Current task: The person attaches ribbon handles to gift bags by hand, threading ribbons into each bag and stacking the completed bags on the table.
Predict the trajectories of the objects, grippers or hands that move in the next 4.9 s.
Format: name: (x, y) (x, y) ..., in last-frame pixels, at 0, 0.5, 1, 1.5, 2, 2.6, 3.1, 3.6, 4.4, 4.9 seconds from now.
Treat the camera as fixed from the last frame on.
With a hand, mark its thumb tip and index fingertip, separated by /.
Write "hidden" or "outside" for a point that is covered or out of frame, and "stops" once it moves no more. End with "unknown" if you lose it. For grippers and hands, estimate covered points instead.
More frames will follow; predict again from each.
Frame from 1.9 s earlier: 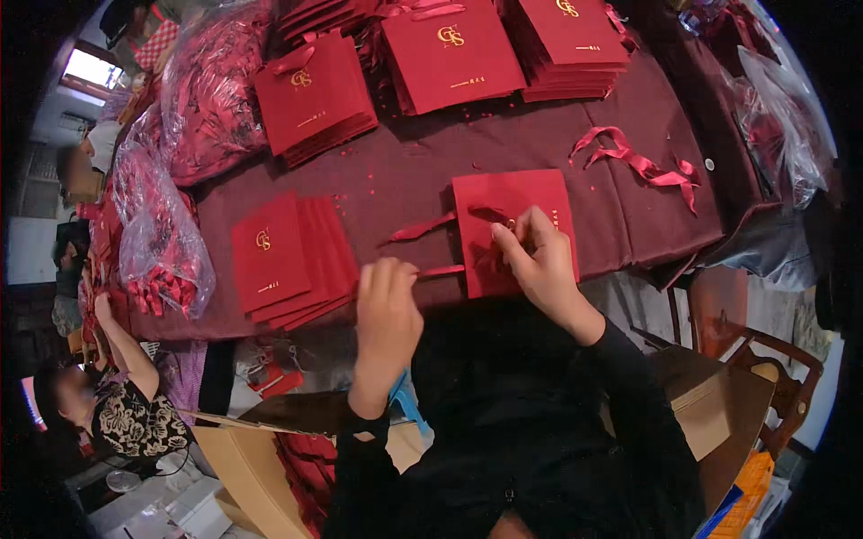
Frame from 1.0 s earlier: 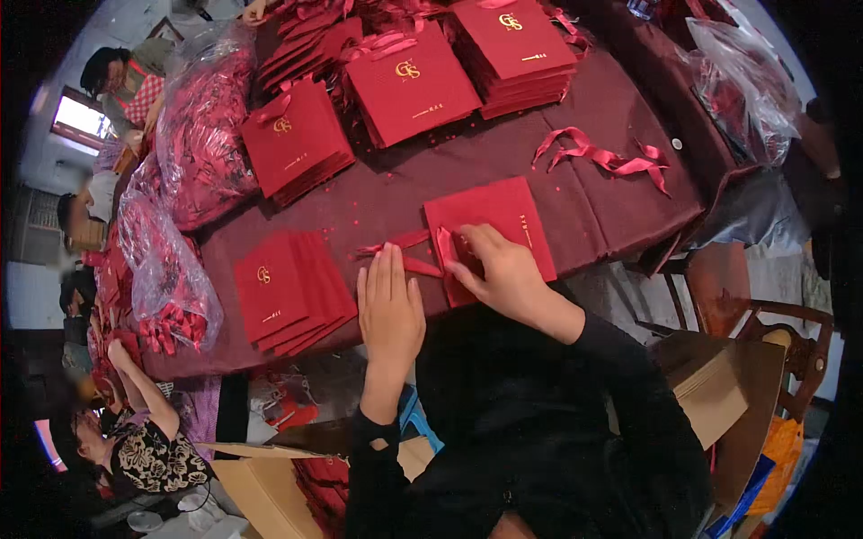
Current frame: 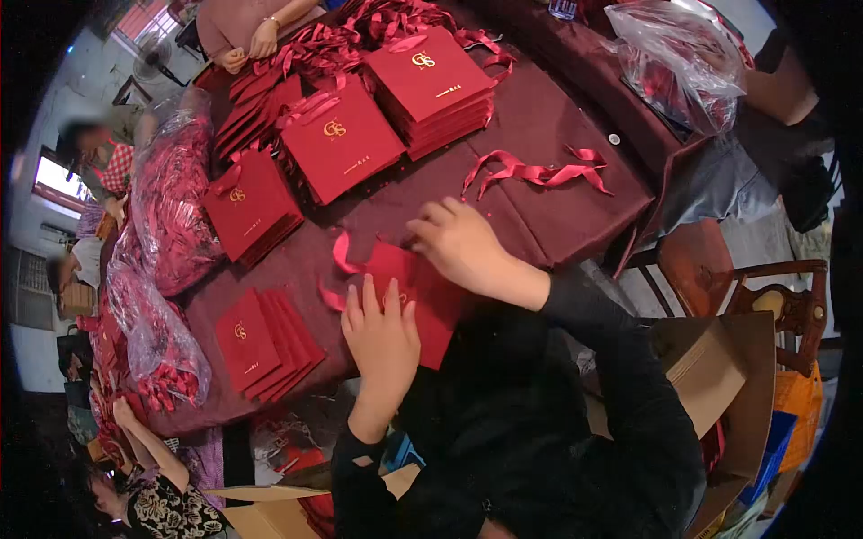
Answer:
red satin ribbon: (529, 172) (501, 180) (464, 201) (464, 203) (464, 205) (467, 211) (455, 219) (449, 224) (436, 246) (426, 251)
left hand: (407, 302)/(387, 278) (393, 286)/(364, 259) (379, 282)/(364, 270) (374, 280)/(368, 273) (372, 280)/(367, 271) (371, 283)/(366, 271) (364, 285)/(368, 265) (371, 281)/(371, 270) (331, 278)/(330, 275) (376, 322)/(350, 309)
right hand: (422, 245)/(418, 230) (462, 190)/(443, 176) (390, 278)/(397, 272) (387, 271)/(396, 268) (383, 280)/(393, 276) (380, 284)/(395, 281) (390, 282)/(395, 277) (395, 285)/(399, 278) (393, 283)/(404, 275) (393, 283)/(405, 275)

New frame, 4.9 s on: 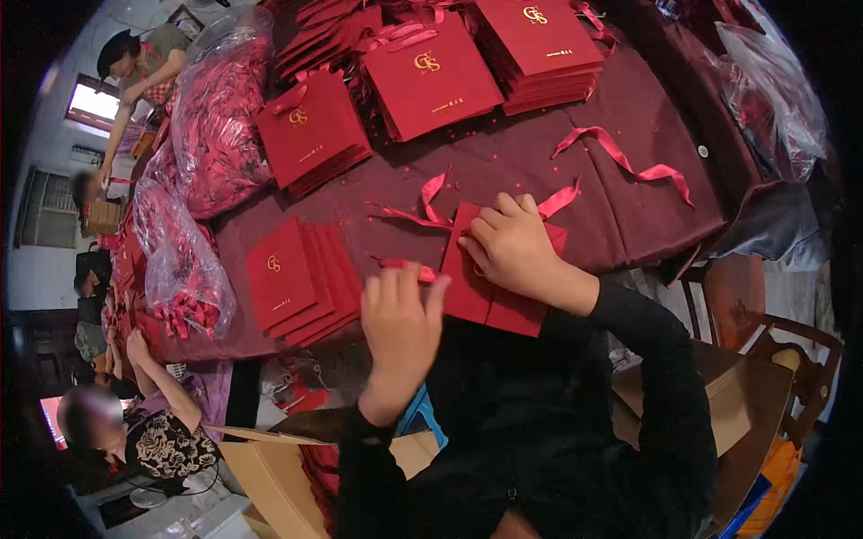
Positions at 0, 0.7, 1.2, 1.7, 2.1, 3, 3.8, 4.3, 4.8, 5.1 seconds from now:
red gift bag with gold logo: (500, 269) (498, 260) (504, 270) (503, 268) (502, 268) (502, 266) (505, 254) (270, 125) (300, 124) (302, 127)
red satin ribbon: (512, 216) (537, 256) (510, 240) (507, 247) (498, 239) (493, 245) (436, 234) (287, 97) stops
left hand: (444, 283)/(416, 263) (452, 279)/(429, 262) (442, 276)/(437, 265) (442, 276)/(440, 267) (442, 279)/(440, 269) (414, 278)/(416, 268) (353, 238)/(351, 235) (192, 222)/(174, 213) (285, 155)/(267, 145) (283, 158)/(276, 151)
right hand: (468, 243)/(483, 237) (598, 337)/(592, 334) (469, 272)/(469, 255) (465, 275)/(474, 270) (461, 275)/(470, 267) (471, 288)/(492, 268) (480, 323)/(497, 253) (317, 88)/(332, 80) (318, 121)/(345, 84) (324, 113)/(348, 98)

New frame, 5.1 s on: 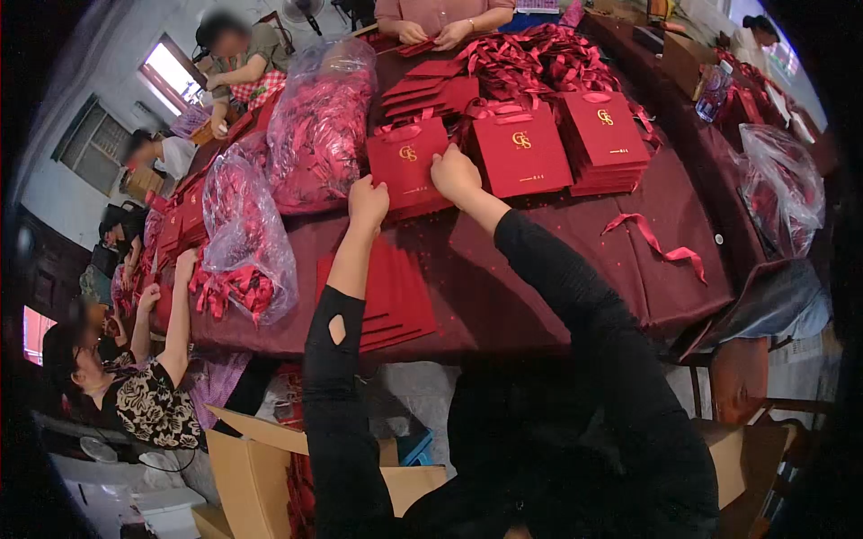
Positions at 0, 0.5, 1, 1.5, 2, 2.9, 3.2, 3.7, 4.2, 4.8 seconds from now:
red gift bag with gold logo: (368, 284) (368, 284) (368, 284) (368, 284) (409, 282) (545, 306) (545, 304) (546, 304) (548, 308) (553, 310)
red satin ribbon: (655, 244) (655, 244) (655, 244) (655, 244) (655, 244) (639, 255) (615, 278) (613, 277) (611, 278) (619, 284)
left hand: (387, 184)/(378, 176) (378, 184)/(366, 174) (381, 190)/(369, 178) (341, 219)/(342, 217) (413, 261)/(406, 231) (515, 279)/(519, 270) (515, 279)/(519, 269) (518, 281)/(519, 267) (517, 283)/(517, 266) (521, 276)/(526, 269)
right hand: (433, 157)/(451, 152) (410, 183)/(420, 129) (409, 205)/(387, 172) (385, 252)/(374, 201) (461, 338)/(444, 309) (578, 252)/(581, 245) (535, 282)/(539, 278) (534, 273)/(542, 271) (529, 275)/(533, 274) (538, 277)/(544, 273)

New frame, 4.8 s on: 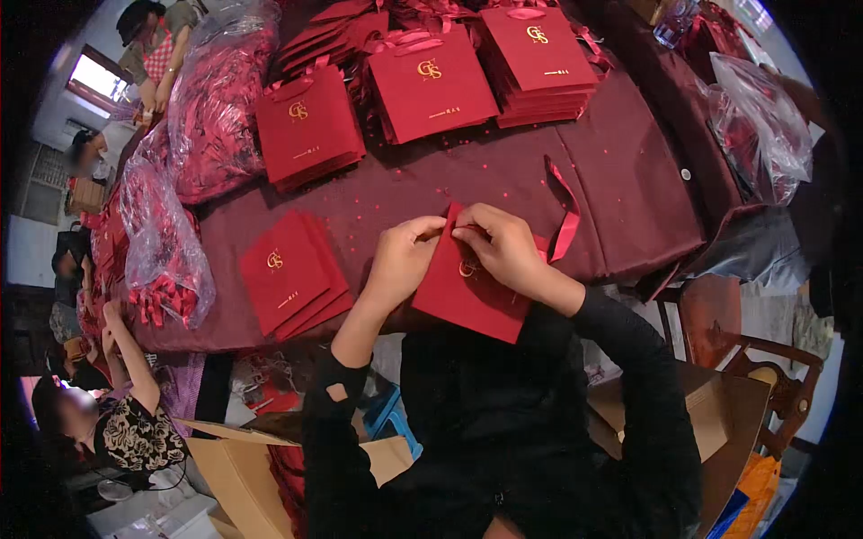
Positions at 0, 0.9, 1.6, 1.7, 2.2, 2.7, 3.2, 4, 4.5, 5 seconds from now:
red satin ribbon: (565, 232) (540, 240) (498, 237) (500, 243) (490, 248) (482, 245) (479, 246) (480, 248) (457, 258) (435, 259)
left hand: (439, 232)/(446, 222) (391, 207)/(389, 207) (446, 294)/(419, 272) (448, 293)/(419, 273) (426, 289)/(418, 276) (426, 291)/(422, 280) (425, 293)/(424, 280) (421, 300)/(428, 287) (346, 274)/(345, 269) (323, 258)/(324, 229)
right hand: (459, 233)/(466, 227) (459, 246)/(472, 245) (565, 254)/(572, 234) (594, 272)/(607, 265) (466, 298)/(463, 296) (448, 293)/(450, 286) (442, 291)/(446, 284) (439, 296)/(454, 286) (449, 286)/(477, 278) (457, 269)/(455, 236)

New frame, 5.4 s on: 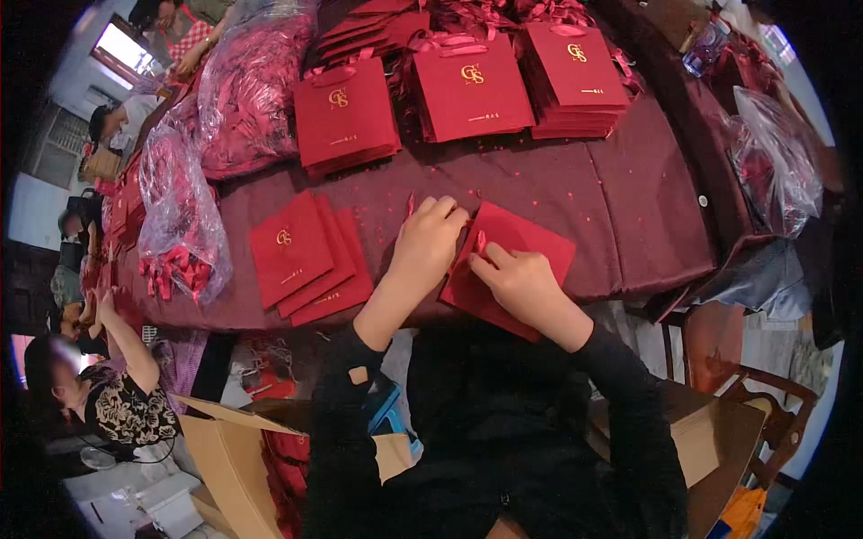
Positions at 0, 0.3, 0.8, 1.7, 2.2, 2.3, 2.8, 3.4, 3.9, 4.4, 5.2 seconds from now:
red gift bag with gold logo: (507, 269) (509, 268) (485, 256) (476, 270) (490, 267) stops
red satin ribbon: (477, 241) (472, 245) (464, 234) (450, 215) stops
bunch of red satin ribbons: hidden hidden hidden hidden hidden hidden (176, 281) (139, 296) (58, 278) (94, 101) (698, 116)
clear plastic bag of red ribbons: (181, 218) (181, 218) (181, 218) (178, 209) (186, 195) (187, 194) (172, 215) (177, 227) stops
left hand: (455, 225)/(462, 216) (453, 213)/(456, 209) (467, 239)/(441, 203) (203, 237)/(188, 213) (192, 211)/(180, 184) (190, 210)/(184, 183) (166, 277)/(173, 253) (139, 286)/(134, 258) (62, 288)/(48, 258) unknown
right hand: (490, 274)/(476, 254) (496, 263)/(485, 244) (471, 260)/(466, 211) (488, 302)/(476, 262) (531, 324)/(533, 291) (526, 326)/(529, 296) (379, 382)/(358, 366) (136, 248)/(138, 280) (46, 249)/(40, 278) unknown

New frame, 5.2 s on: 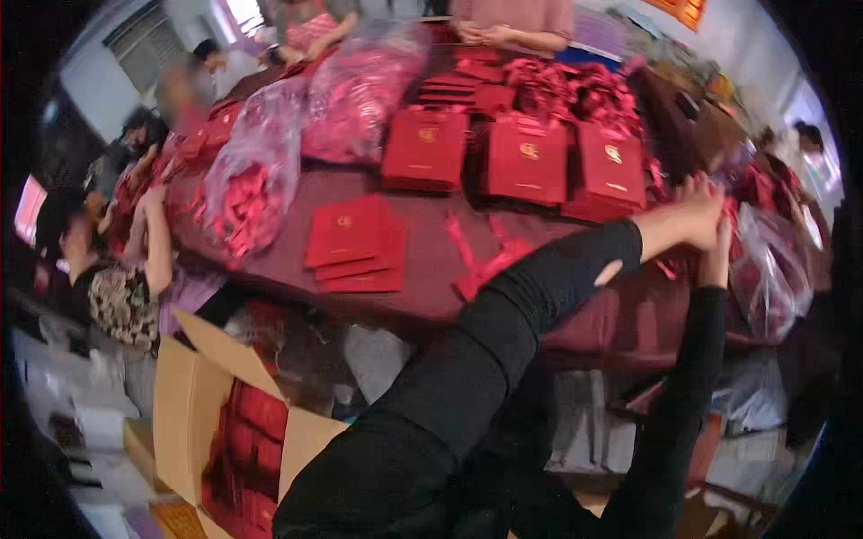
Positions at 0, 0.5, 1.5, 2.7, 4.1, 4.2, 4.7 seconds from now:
red gift bag with gold logo: (488, 276) (488, 276) (488, 276) (478, 291) (495, 313) stops
bunch of red satin ribbons: (701, 222) (664, 238) (670, 231) (660, 222) stops
red satin ribbon: hidden hidden hidden (597, 264) (583, 281) stops
left hand: (713, 240)/(710, 183) (244, 216)/(216, 237) (333, 241)/(324, 222) (482, 330)/(494, 328) (491, 273)/(492, 271) (490, 274)/(492, 271) (495, 273)/(498, 267)
right hand: (728, 211)/(702, 186) (671, 205)/(660, 210) (696, 236)/(700, 230) (606, 276)/(604, 265) (509, 284)/(514, 286) stops

